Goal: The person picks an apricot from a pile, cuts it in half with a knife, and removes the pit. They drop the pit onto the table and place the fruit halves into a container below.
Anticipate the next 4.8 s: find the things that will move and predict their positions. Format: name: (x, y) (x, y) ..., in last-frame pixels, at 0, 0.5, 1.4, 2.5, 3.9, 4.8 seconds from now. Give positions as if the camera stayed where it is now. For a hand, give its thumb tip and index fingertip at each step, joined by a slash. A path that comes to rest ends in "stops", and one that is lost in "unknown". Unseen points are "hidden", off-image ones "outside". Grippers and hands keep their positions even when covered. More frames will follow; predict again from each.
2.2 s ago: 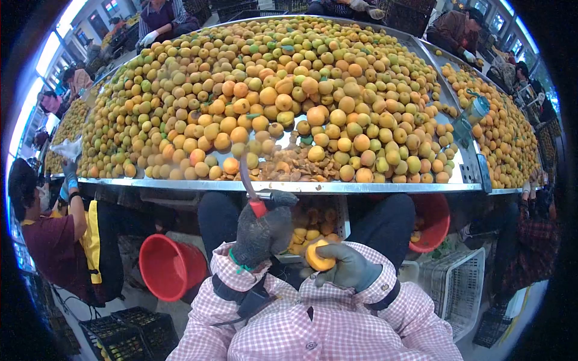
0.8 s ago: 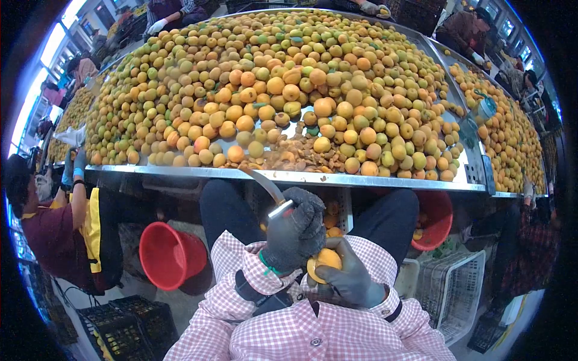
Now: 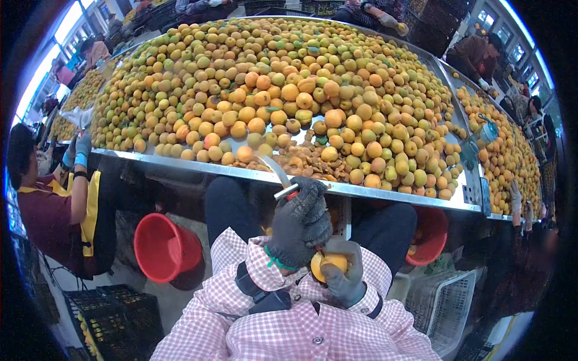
curved knife with red handle: (288, 190) (286, 186) (230, 146) (249, 189) (276, 192) (326, 217)
orange apricot, cut open: (329, 265) (322, 256) (324, 170) (334, 168) hidden hidden
large orange apricot: (334, 118) (334, 118) (334, 118) (334, 118) (326, 116) (336, 241)
left hand: (306, 188)/(320, 191) (309, 183)/(317, 187) (249, 140)/(250, 134) (268, 189)/(260, 197) (293, 201)/(290, 197) (329, 236)/(323, 215)
right hand: (321, 270)/(327, 250) (329, 255)/(324, 242) (321, 161)/(320, 156) (331, 157)/(328, 150) (320, 120)/(322, 114) (334, 220)/(327, 213)

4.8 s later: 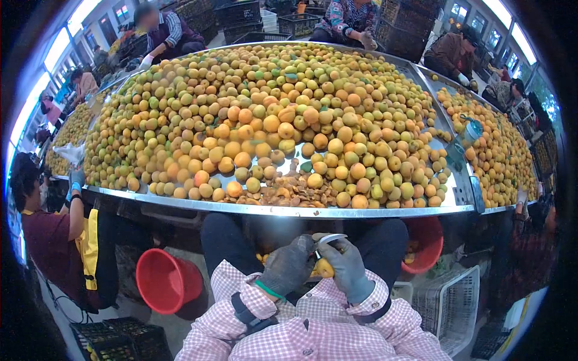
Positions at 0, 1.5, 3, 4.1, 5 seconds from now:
curved knife with red handle: (314, 244) (314, 270) (306, 271) (312, 270) (310, 253)
large orange apricot: (325, 266) (330, 273) (341, 260) (340, 260) (341, 237)
left hand: (319, 262)/(311, 242) (318, 278)/(314, 261) (310, 282)/(306, 259) (317, 282)/(309, 262) (315, 261)/(303, 245)
right hand: (320, 248)/(314, 241) (326, 281)/(328, 257) (323, 278)/(336, 244) (321, 277)/(334, 244) (332, 254)/(340, 218)

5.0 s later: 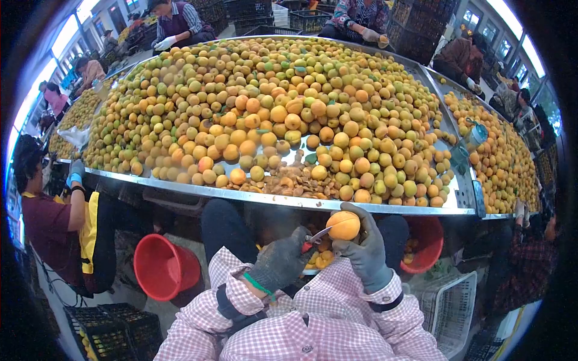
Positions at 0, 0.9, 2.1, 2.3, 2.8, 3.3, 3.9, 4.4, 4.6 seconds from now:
curved knife with red handle: (311, 242) (309, 232) (312, 241) (312, 256) (306, 256) (280, 225) (278, 224) (272, 214) (266, 215)
large orange apricot: (343, 226) (326, 221) (332, 242) (323, 254) (321, 261) (300, 241) (314, 271) stops
left hand: (316, 251)/(305, 234) (306, 243)/(299, 226) (324, 261)/(314, 229) (324, 276)/(321, 237) (333, 284)/(331, 241) (284, 236)/(302, 227) (304, 233)/(305, 220) (298, 220)/(303, 208) (286, 213)/(293, 217)
right hand: (334, 243)/(343, 208) (327, 226)/(317, 211) (342, 225)/(324, 227) (333, 235)/(317, 242) (314, 254)/(324, 245) (324, 234)/(311, 228) (313, 269)/(300, 262) (312, 262)/(302, 259) (309, 274)/(304, 259)

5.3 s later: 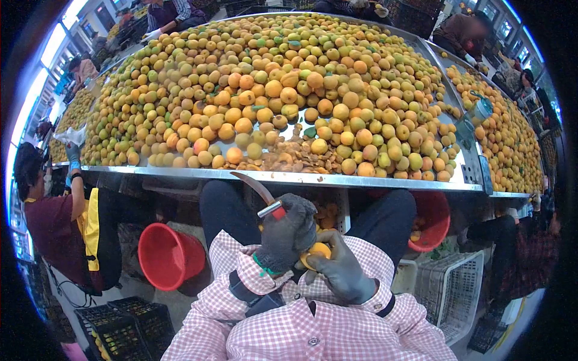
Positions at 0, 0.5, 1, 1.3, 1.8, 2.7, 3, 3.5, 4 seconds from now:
curved knife with red handle: (273, 208) (263, 206) (263, 195) (267, 190) (202, 186) (222, 181) (232, 182) (243, 183) (304, 220)
large orange apricot: (316, 255) (316, 260) (313, 251) (312, 250) (301, 232) hidden hidden hidden hidden
yellow-green apricot: (290, 111) (290, 111) (290, 111) (290, 111) (290, 111) (290, 111) (288, 94) (308, 138) (322, 230)
left hand: (298, 202)/(301, 212) (279, 193)/(293, 206) (273, 188)/(288, 191) (283, 179)/(294, 187) (211, 177)/(217, 182) (230, 177)/(237, 182) (247, 179)/(250, 184) (263, 182)/(261, 183) (308, 236)/(302, 215)
right hand: (311, 254)/(313, 241) (307, 264)/(312, 242) (301, 261)/(300, 250) (303, 250)/(307, 239) (292, 214)/(289, 222) (282, 189)/(279, 183) (286, 114)/(278, 103) (301, 137)/(301, 123) (307, 227)/(313, 213)

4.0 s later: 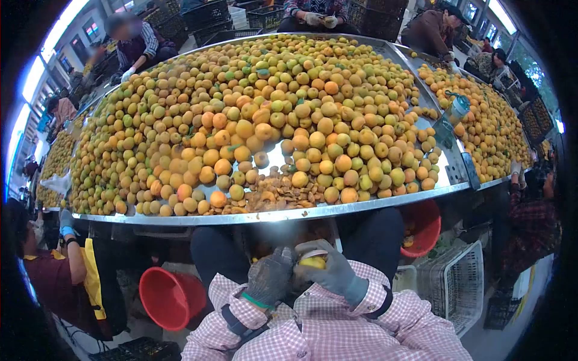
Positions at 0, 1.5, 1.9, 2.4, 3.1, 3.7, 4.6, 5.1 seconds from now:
curved knife with red handle: (294, 258) (304, 288) (302, 275) (307, 257) (303, 276) (310, 282) (314, 259) (317, 258)
yellow-green apricot: (312, 264) (322, 289) (319, 275) (321, 263) (343, 261) (337, 267) (337, 240) (333, 238)
left hand: (301, 272)/(292, 253) (297, 300)/(299, 285) (303, 292)/(299, 274) (312, 280)/(303, 254) (311, 290)/(301, 268) (312, 290)/(307, 273) (319, 271)/(309, 255) (331, 272)/(323, 257)
right hand: (297, 267)/(301, 252) (309, 303)/(309, 280) (306, 288)/(309, 268) (316, 277)/(312, 254) (334, 285)/(334, 246) (325, 287)/(331, 251) (333, 255)/(329, 224) (324, 248)/(321, 228)

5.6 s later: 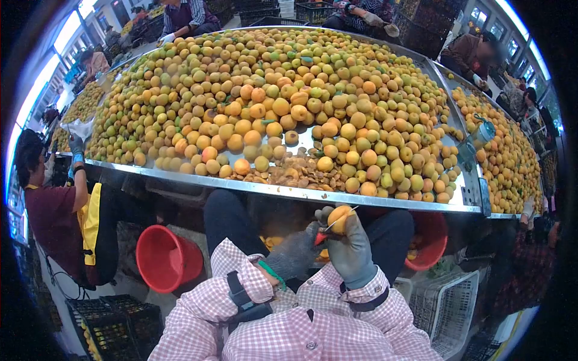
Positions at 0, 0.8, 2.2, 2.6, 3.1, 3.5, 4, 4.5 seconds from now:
curved knife with red handle: (322, 234) (313, 232) (312, 254) (308, 228) (322, 252) (306, 226) (328, 271) (325, 284)
yellow-green apricot: (341, 220) (330, 218) (327, 258) (325, 240) (335, 246) (327, 237) (334, 249) (335, 258)
left hand: (325, 245)/(319, 226) (314, 243)/(305, 228) (331, 282)/(334, 241) (334, 262)/(328, 221) (337, 274)/(337, 229) (343, 244)/(329, 223) (321, 264)/(351, 240) (326, 262)/(351, 255)
right hand: (347, 219)/(341, 206) (337, 220)/(333, 203) (340, 238)/(323, 234) (343, 221)/(324, 221) (336, 232)/(331, 231) (326, 227)/(334, 219) (334, 223)/(315, 235) (330, 230)/(309, 235)

